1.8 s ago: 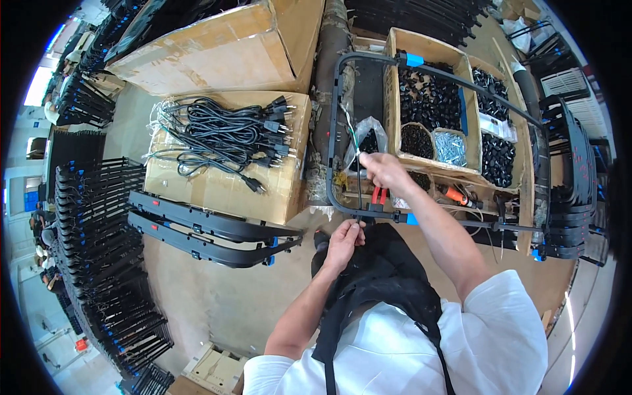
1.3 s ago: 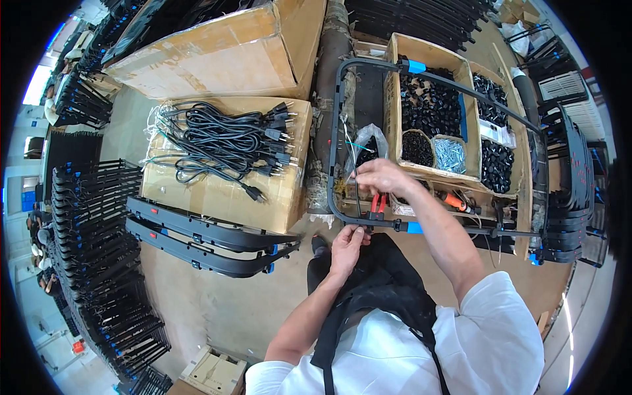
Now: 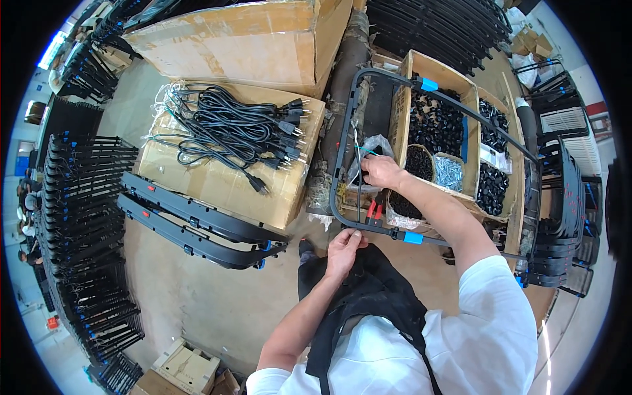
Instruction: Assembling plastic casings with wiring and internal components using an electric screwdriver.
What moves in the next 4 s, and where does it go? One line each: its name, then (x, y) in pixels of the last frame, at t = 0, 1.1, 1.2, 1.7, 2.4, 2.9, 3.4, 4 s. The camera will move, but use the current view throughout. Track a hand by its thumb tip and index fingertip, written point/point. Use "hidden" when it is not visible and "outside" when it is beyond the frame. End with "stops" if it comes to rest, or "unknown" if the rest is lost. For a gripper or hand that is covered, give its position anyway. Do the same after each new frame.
black power cord with stripped wires: (358, 204) (352, 208) (350, 209) (356, 216) (361, 222) (358, 224) (371, 211) (349, 230)
small black cord clip: hidden (358, 237) (353, 234) (352, 234) (351, 233) (346, 236) stops
left hand: (358, 233)/(362, 234) (352, 228)/(350, 229) (352, 228)/(350, 228) (352, 232)/(353, 237) (346, 238)/(346, 234) (346, 239)/(347, 241) stops
right hand: (367, 179)/(367, 171) (366, 237)/(361, 235) (360, 229)/(353, 229) (366, 240)/(363, 233) (360, 235)/(359, 229) (353, 240)/(349, 234) (353, 247)/(350, 241) (377, 206)/(376, 216)

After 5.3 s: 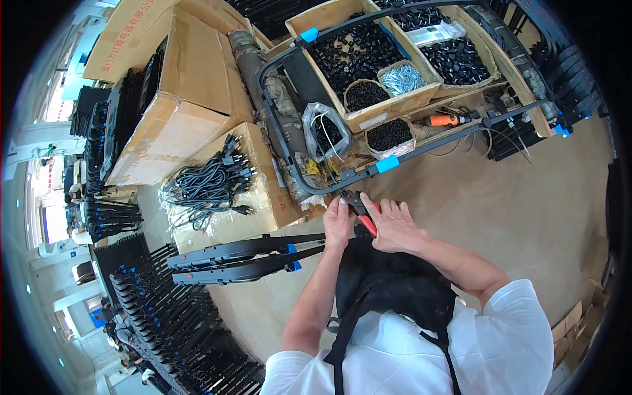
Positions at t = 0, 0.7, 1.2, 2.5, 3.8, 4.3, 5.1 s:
black power cord with stripped wires: (334, 180) (346, 183) (350, 191) (330, 123) stops
red-handled pliers: (362, 213) (360, 217) (366, 212) (366, 166) stops
black vented plastic cover: hidden hidden hidden (111, 132) (111, 132) (118, 115) (305, 67)
left hand: (343, 198)/(352, 198) (340, 162)/(332, 169) (339, 159)/(334, 165) (130, 109)/(130, 111) (181, 70)/(171, 88) (128, 137)/(109, 148) (239, 100)/(242, 49)
right hand: (382, 232)/(368, 194) (363, 231)/(354, 202) (369, 229)/(362, 197) (391, 203)/(394, 199) (412, 161)/(404, 146) (427, 170)/(427, 154) (375, 70)/(373, 54)

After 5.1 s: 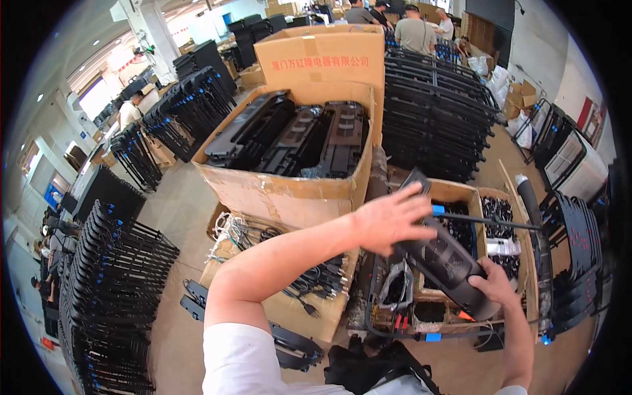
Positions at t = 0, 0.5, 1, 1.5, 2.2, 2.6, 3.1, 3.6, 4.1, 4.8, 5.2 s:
black vented plastic cover: (444, 257) (397, 265) (387, 266) (387, 262) (387, 262) (387, 262) (387, 262) (387, 262) (387, 262) (387, 262) (388, 271)
orange power screwdriver: (467, 316) (467, 316) (467, 316) (467, 316) (468, 313) (475, 334) (508, 345) (487, 309) (444, 295) (416, 253) (412, 250)
handful of small black screws: hidden hidden hidden hidden hidden (419, 314) (433, 308) (425, 316) (401, 302) (382, 298) hidden
left hand: (394, 244)/(433, 221) (367, 283)/(360, 274) (366, 307)/(357, 293) (425, 314)/(431, 315) (420, 313)/(418, 315) (425, 308)/(425, 314) (438, 302)/(441, 307) (427, 301)/(431, 303) (392, 286)/(401, 287) (374, 285)/(380, 280) (379, 302)/(364, 299)
right hand: (470, 278)/(472, 263) (405, 278)/(405, 275) (398, 286)/(399, 282) (472, 352)/(465, 355) (460, 310)/(457, 314) (470, 333)/(469, 328) (491, 350)/(503, 333) (470, 317)/(477, 295) (429, 305)/(432, 281) (401, 264)/(403, 242) (398, 262)/(396, 243)

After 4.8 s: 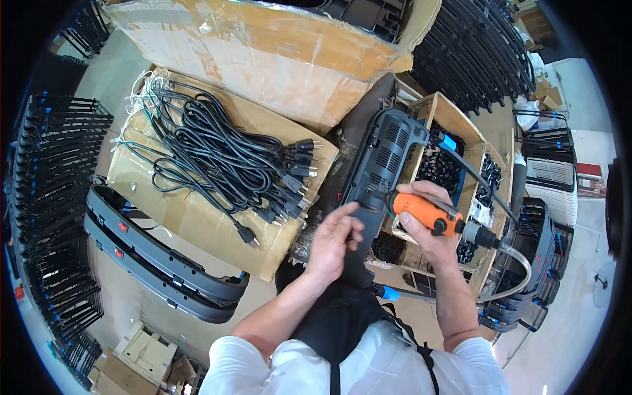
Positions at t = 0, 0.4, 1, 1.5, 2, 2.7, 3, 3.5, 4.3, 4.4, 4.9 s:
black vented plastic cover: (373, 188) (366, 197) (366, 192) (365, 193) (367, 199) stops
orange power screwdriver: (429, 213) (425, 207) (416, 202) (400, 195) (387, 196) (455, 294) (450, 325) (421, 343) (400, 330) (399, 328) (395, 327)
handful of small black screws: (351, 237) hidden hidden hidden hidden (368, 281) (366, 297) (360, 306) (350, 310) stops
left hand: (345, 216)/(354, 208) (343, 237)/(325, 224) (341, 233)/(329, 221) (342, 234)/(330, 221) (342, 233)/(331, 220) (369, 265)/(379, 266) (364, 277)/(371, 285) (363, 289)/(368, 293) (355, 295)/(362, 299) (355, 296)/(362, 300) (354, 292)/(361, 294)
right hand: (403, 218)/(416, 186) (399, 212)/(406, 182) (391, 206)/(396, 177) (376, 200)/(380, 173) (368, 201)/(368, 181) (437, 286)/(449, 257) (427, 312)/(440, 289) (398, 332)/(409, 314) (383, 314)/(393, 297) (381, 313)/(389, 298) (379, 312)/(384, 298)

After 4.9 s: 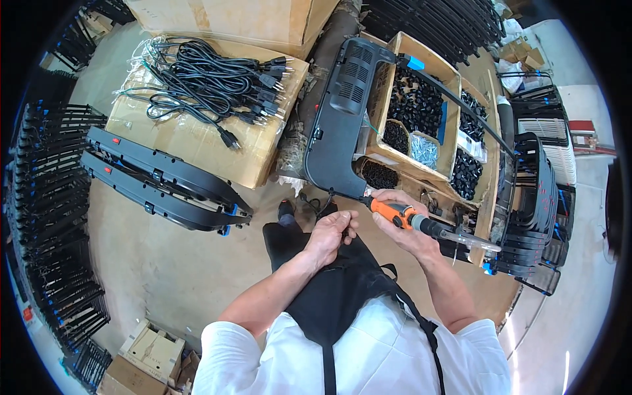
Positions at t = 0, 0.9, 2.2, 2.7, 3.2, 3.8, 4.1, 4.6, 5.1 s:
orange power screwdriver: (397, 214) (389, 212) (385, 184) (356, 156) (344, 154) (438, 110) (463, 73) (435, 44) (425, 43)
handful of small black screws: (346, 233) (339, 212) (327, 195) (333, 195) (321, 204) (366, 135) (407, 98) (401, 106) (397, 99)
left hand: (350, 214)/(358, 217) (333, 191)/(343, 194) (322, 170)/(333, 173) (327, 175)/(339, 174) (318, 181)/(329, 183) (362, 112)/(372, 114) (400, 81)/(409, 85) (396, 91)/(405, 97) (393, 83)/(403, 89)
right hand: (378, 217)/(380, 199) (365, 218)/(367, 191) (361, 193)/(363, 161) (335, 163)/(336, 136) (324, 163)/(324, 143) (415, 118)/(417, 90) (447, 74)/(447, 57) (422, 45)/(419, 34) (413, 47)/(409, 40)

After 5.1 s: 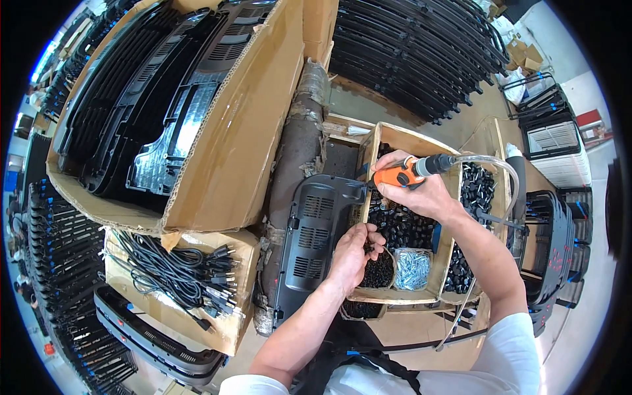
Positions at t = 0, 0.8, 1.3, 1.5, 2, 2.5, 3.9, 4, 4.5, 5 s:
orange power screwdriver: (402, 174) (408, 181) (384, 165) (375, 159) (362, 159) (358, 156) (341, 194) (331, 188) (321, 189) (314, 192)
handful of small black screws: (368, 247) (351, 210) (348, 206) (357, 227) (351, 250) (342, 255) (328, 228) (337, 244) (339, 291) (330, 310)
left hand: (365, 225)/(378, 226) (338, 189)/(348, 186) (333, 188)/(348, 186) (343, 206)/(359, 206) (343, 227)/(355, 223) (341, 231)/(352, 222) (309, 212)/(326, 208) (320, 227)/(334, 225) (327, 274)/(338, 274) (321, 294)/(334, 291)
right hand: (382, 189)/(379, 173) (385, 196)/(382, 163) (361, 180)/(360, 151) (352, 176)/(351, 147) (343, 179)/(342, 161) (340, 177)/(338, 154) (319, 211)/(315, 176) (311, 207)/(308, 172) (300, 210)/(299, 178) (298, 210)/(294, 191)

